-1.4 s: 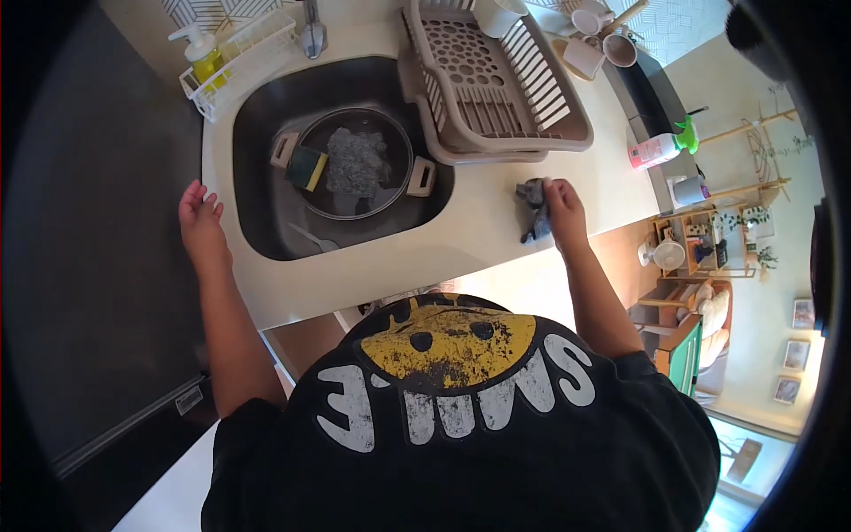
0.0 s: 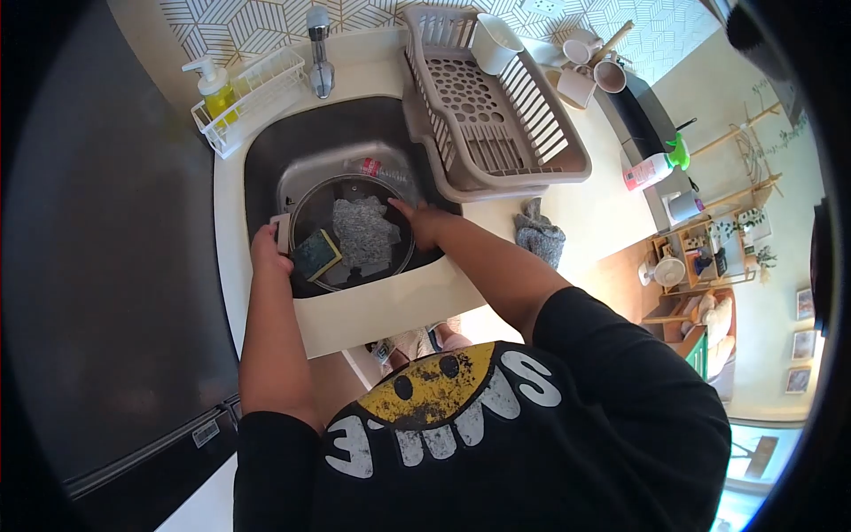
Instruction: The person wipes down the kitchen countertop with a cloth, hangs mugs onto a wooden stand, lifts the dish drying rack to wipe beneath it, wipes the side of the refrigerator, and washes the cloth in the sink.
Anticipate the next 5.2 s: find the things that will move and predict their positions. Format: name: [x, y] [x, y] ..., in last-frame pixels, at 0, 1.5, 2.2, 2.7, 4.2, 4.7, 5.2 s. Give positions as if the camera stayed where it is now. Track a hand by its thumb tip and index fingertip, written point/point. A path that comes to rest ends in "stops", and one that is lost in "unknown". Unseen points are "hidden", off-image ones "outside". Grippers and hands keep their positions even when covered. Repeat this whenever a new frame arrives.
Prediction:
gray cleaning cloth: [539, 235] [539, 235] [539, 235] [539, 235] [594, 214] [414, 308] [231, 325]
left hand: [271, 222]/[281, 217] [277, 229]/[284, 223] [275, 230]/[282, 226] [275, 230]/[269, 223] [426, 201]/[405, 183] [327, 447]/[301, 427] [268, 399]/[252, 380]
right hand: [424, 247]/[391, 200] [428, 246]/[391, 199] [420, 245]/[390, 199] [416, 248]/[392, 216] [606, 230]/[604, 214] [453, 321]/[433, 321] [253, 341]/[235, 340]

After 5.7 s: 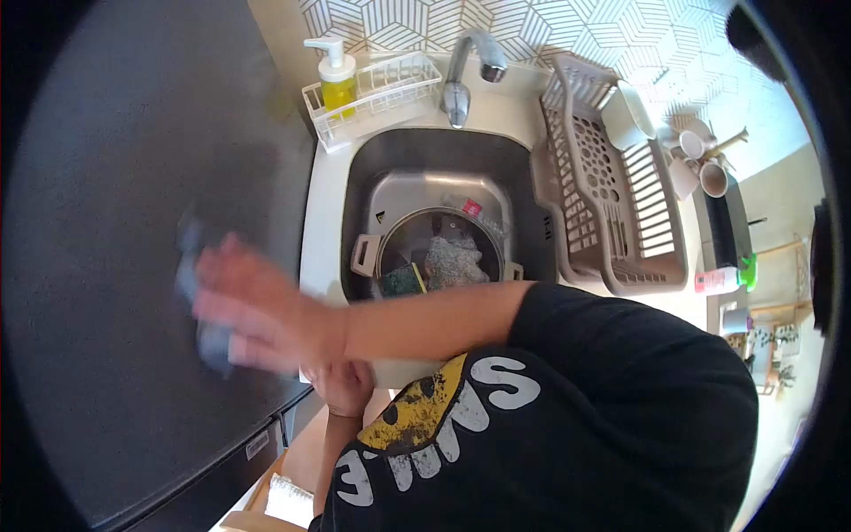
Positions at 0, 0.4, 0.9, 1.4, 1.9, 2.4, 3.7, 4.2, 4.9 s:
gray cleaning cloth: [199, 295] [246, 107] [19, 308] hidden [216, 11] [300, 173] [247, 335] [425, 216] [452, 181]
left hand: [360, 358]/[355, 350] [352, 357]/[352, 342] [353, 358]/[348, 344] [353, 359]/[342, 338] [351, 359]/[343, 338] [348, 364]/[344, 340] [295, 330]/[311, 306] [417, 181]/[436, 195] [442, 147]/[445, 158]
right hand: [237, 347]/[204, 305] [247, 111]/[245, 61] [77, 374]/[40, 366] unknown

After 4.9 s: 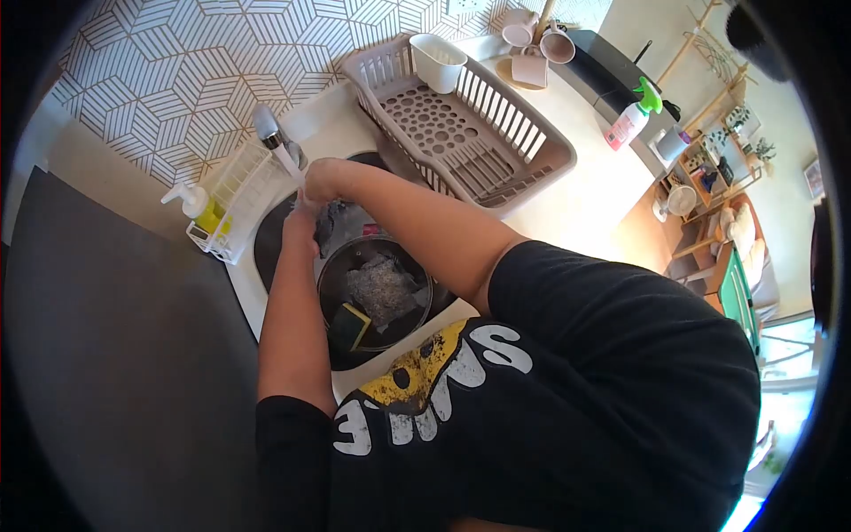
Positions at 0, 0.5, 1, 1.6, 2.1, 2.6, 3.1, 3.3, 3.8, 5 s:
gray cleaning cloth: [332, 219] [330, 219] [333, 211] [338, 225] [314, 192] [324, 255] [334, 247] [338, 246] [354, 242] [366, 254]
left hand: [307, 201]/[317, 206] [308, 192]/[315, 201] [308, 190]/[320, 201] [317, 194]/[324, 199] [309, 165]/[304, 169] [301, 237]/[331, 231] [324, 235]/[333, 227] [325, 230]/[329, 223] [359, 244]/[353, 236] [349, 254]/[350, 254]
right hand: [317, 204]/[313, 201] [320, 195]/[317, 191] [316, 190]/[316, 185] [318, 174]/[293, 171] [315, 233]/[304, 202] [337, 255]/[291, 243] [334, 243]/[329, 237] [332, 228]/[330, 230] [346, 225]/[340, 221] [376, 262]/[375, 257]

